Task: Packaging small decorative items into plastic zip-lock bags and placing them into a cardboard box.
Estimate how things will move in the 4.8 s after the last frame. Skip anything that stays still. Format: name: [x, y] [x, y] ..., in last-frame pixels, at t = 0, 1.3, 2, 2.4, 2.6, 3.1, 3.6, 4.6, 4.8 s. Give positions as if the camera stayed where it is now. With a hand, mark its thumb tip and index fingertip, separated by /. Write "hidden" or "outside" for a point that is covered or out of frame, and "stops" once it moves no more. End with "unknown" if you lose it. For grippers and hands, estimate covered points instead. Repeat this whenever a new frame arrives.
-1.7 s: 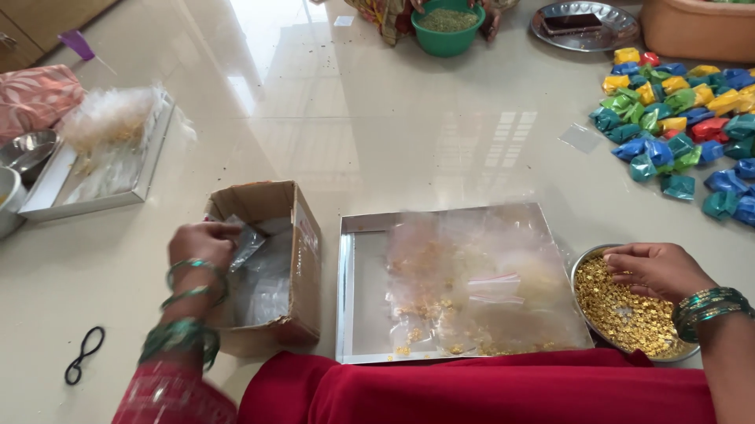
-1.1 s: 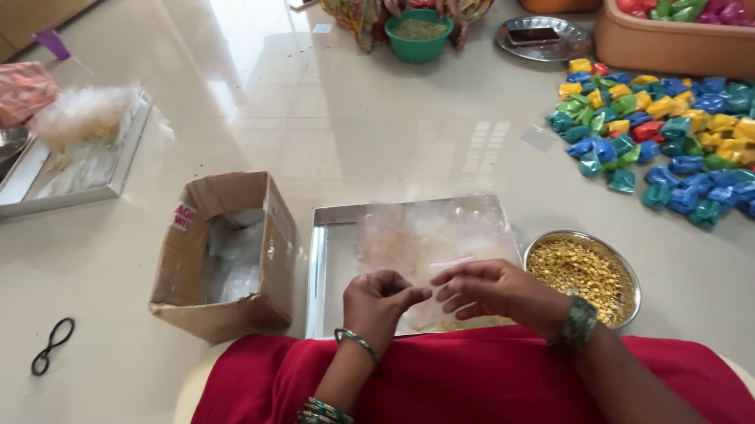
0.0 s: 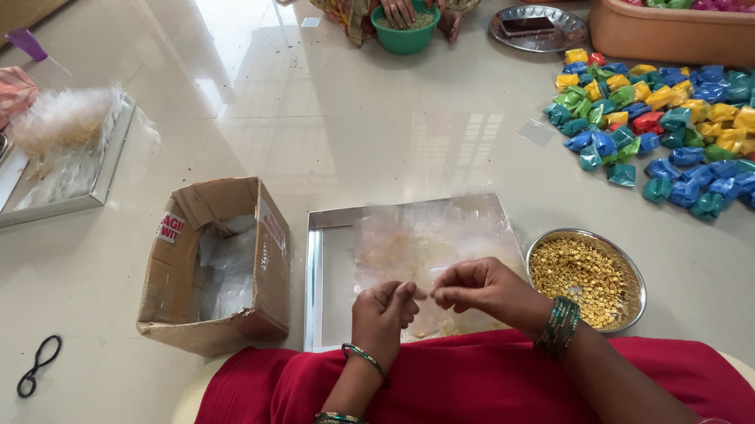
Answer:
small clear plastic zip-lock bag: [427, 305] [430, 316] [430, 314] [429, 312] [430, 308] [431, 321] [420, 353] [415, 346] [420, 332]
pinch of small gold decorative pieces: hidden hidden hidden hidden hidden hidden [573, 296] [555, 256] [518, 262]
left hand: [410, 284]/[421, 297] [427, 303]/[413, 312] [425, 303]/[422, 302] [432, 304]/[423, 294] [420, 296]/[426, 293] [428, 303]/[402, 314] [424, 334]/[421, 315] [418, 324]/[400, 334] [420, 318]/[396, 327]
right hand: [444, 293]/[435, 297] [439, 313]/[426, 294] [438, 307]/[423, 287] [439, 302]/[424, 281] [440, 295]/[426, 275] [592, 258]/[590, 257] [568, 296]/[573, 297] [563, 249]/[552, 246] [525, 258]/[510, 254]

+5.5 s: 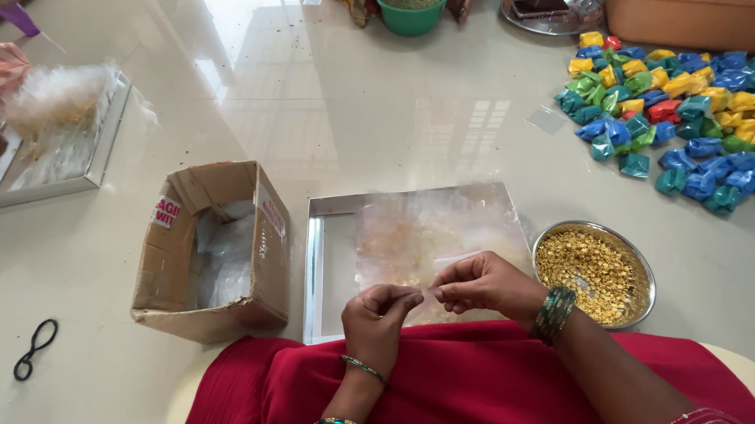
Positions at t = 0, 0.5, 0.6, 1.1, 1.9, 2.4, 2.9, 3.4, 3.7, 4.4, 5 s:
small clear plastic zip-lock bag: [427, 302] [428, 300] [427, 299] [425, 296] [418, 298] [416, 299] [415, 299] [416, 303] [425, 296] [429, 306] [362, 304]
pinch of small gold decorative pieces: hidden hidden hidden hidden hidden [442, 294] [421, 297] [421, 305] [436, 295] [438, 307] [360, 307]
left hand: [414, 296]/[416, 294] [430, 302]/[412, 309] [429, 302]/[417, 299] [421, 290]/[413, 288] [404, 296]/[395, 286] [396, 296]/[391, 297] [401, 301]/[394, 300] [406, 298]/[401, 294] [405, 288]/[406, 286] [437, 314]/[415, 288] [345, 299]/[346, 293]
right hand: [445, 290]/[436, 292] [439, 298]/[429, 302] [440, 294]/[430, 295] [443, 287]/[433, 286] [439, 285]/[428, 283] [450, 286]/[440, 285] [430, 291]/[413, 287] [437, 280]/[427, 275] [559, 234]/[546, 233] [441, 296]/[437, 299] [435, 376]/[433, 372]

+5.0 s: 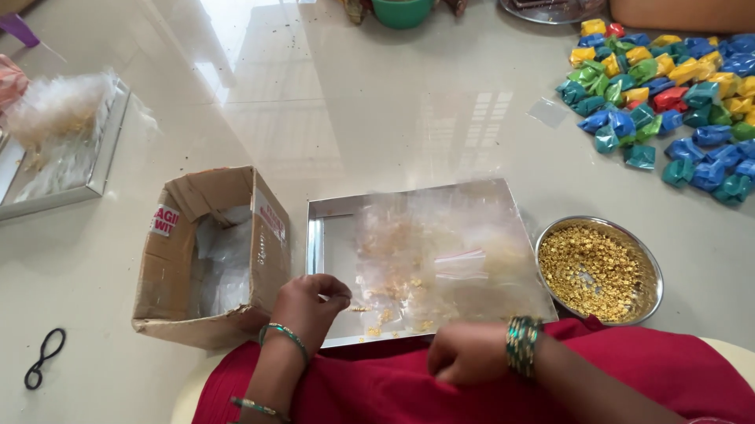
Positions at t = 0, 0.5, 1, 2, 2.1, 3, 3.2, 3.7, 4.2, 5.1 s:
small clear plastic zip-lock bag: [361, 305] [385, 317] [379, 323] [379, 323] [379, 323] [379, 323] [379, 323] hidden hidden hidden
small clear plastic zip-lock bag: hidden hidden hidden hidden hidden [217, 239] [227, 257] [409, 309] [406, 301] [406, 300]
pinch of small gold decorative pieces: [360, 309] [376, 327] [374, 334] [374, 334] [374, 334] [374, 334] [374, 334] hidden hidden hidden
left hand: [344, 300]/[345, 294] [372, 312]/[373, 307] [325, 232]/[330, 225] [253, 261]/[257, 252] [254, 265]/[243, 256] [193, 257]/[200, 236] [210, 261]/[209, 257] [400, 291]/[403, 299] [398, 283]/[392, 290] [399, 282]/[396, 272]
right hand: [437, 376]/[435, 372] [443, 397]/[446, 393] [442, 390]/[456, 385] [433, 385]/[447, 379] [434, 385]/[448, 379] [435, 378]/[440, 368] [436, 375]/[441, 365] [430, 295]/[417, 298] [415, 304]/[412, 309] [416, 299]/[415, 304]

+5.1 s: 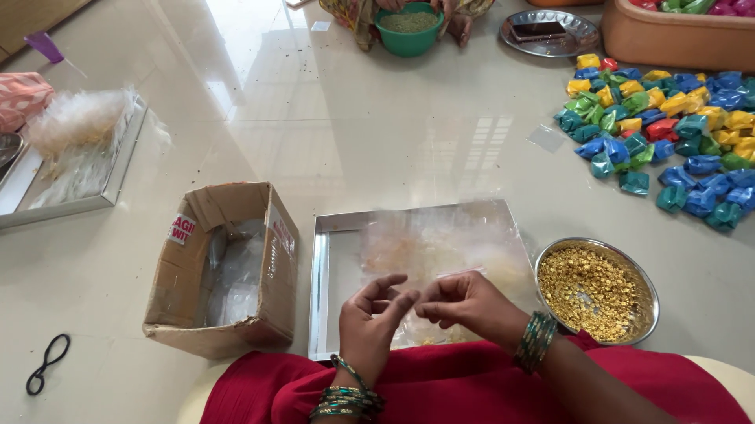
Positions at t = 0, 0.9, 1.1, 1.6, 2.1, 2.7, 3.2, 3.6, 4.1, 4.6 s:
small clear plastic zip-lock bag: [414, 312] [408, 312] [408, 320] [406, 327] [408, 334] [419, 337] [443, 328] [443, 326] [440, 331] [444, 332]
pinch of small gold decorative pieces: hidden hidden hidden hidden [592, 292] [610, 266] [535, 283] [458, 301] [462, 304] [459, 298]
left hand: [408, 294]/[405, 285] [398, 297]/[400, 292] [399, 302]/[395, 301] [397, 307]/[395, 303] [401, 314]/[398, 309] [410, 321]/[401, 321] [434, 323]/[424, 322] [436, 325]/[427, 323] [432, 325]/[424, 325] [432, 325]/[430, 319]
right hand: [424, 312]/[423, 316] [577, 286]/[598, 287] [566, 298]/[583, 299] [593, 287]/[600, 288] [590, 292]/[600, 297] [603, 249]/[603, 250] [464, 293]/[453, 291] [451, 316]/[441, 314] [454, 319]/[446, 321] [445, 314]/[445, 315]

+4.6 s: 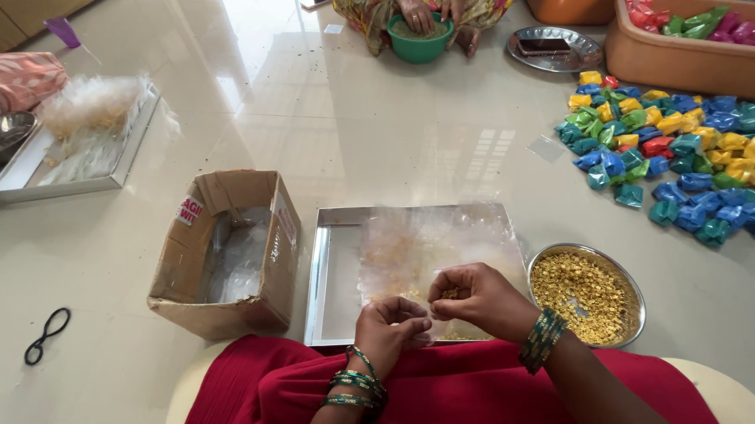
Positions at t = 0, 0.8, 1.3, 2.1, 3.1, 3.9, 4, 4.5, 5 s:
small clear plastic zip-lock bag: [434, 326] [436, 323] [433, 320] [438, 323] [430, 318] [377, 321] [378, 321] [380, 329] [377, 331]
pinch of small gold decorative pieces: [451, 293] [443, 310] [439, 320] [442, 325] [434, 321] [377, 324] [371, 335] stops
left hand: [423, 320]/[421, 314] [431, 328]/[430, 304] [429, 328]/[429, 301] [428, 327]/[433, 317] [417, 306]/[420, 299] [368, 314]/[369, 311] [368, 325]/[368, 320] [369, 331]/[366, 323] [364, 335]/[344, 304]
right hand: [436, 307]/[437, 309] [444, 311]/[432, 313] [442, 308]/[437, 307] [442, 297]/[446, 300] [441, 316]/[439, 319] outside outside stops

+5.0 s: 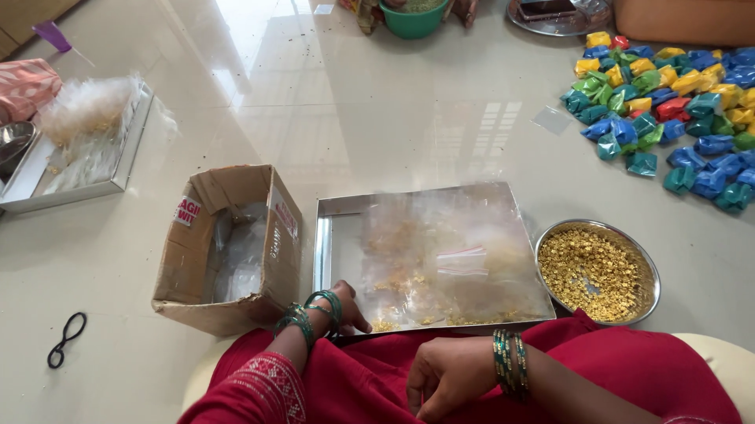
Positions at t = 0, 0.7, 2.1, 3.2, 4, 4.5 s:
small clear plastic zip-lock bag: [385, 320] [396, 317] [404, 316] stops
pinch of small gold decorative pieces: [382, 326] [398, 323] [406, 321] stops
small clear bag with gold pieces: hidden hidden [443, 306] [443, 306] [442, 301] [453, 277]
left hand: [372, 325]/[351, 296] [380, 317]/[362, 287] [388, 320]/[376, 299] [387, 325]/[384, 294] [391, 321]/[389, 293] [392, 317]/[388, 300]
right hand: [426, 418]/[424, 418] [427, 416]/[421, 413] [455, 299]/[454, 302] [430, 300]/[422, 284] [446, 302]/[445, 303] [459, 270]/[463, 273]

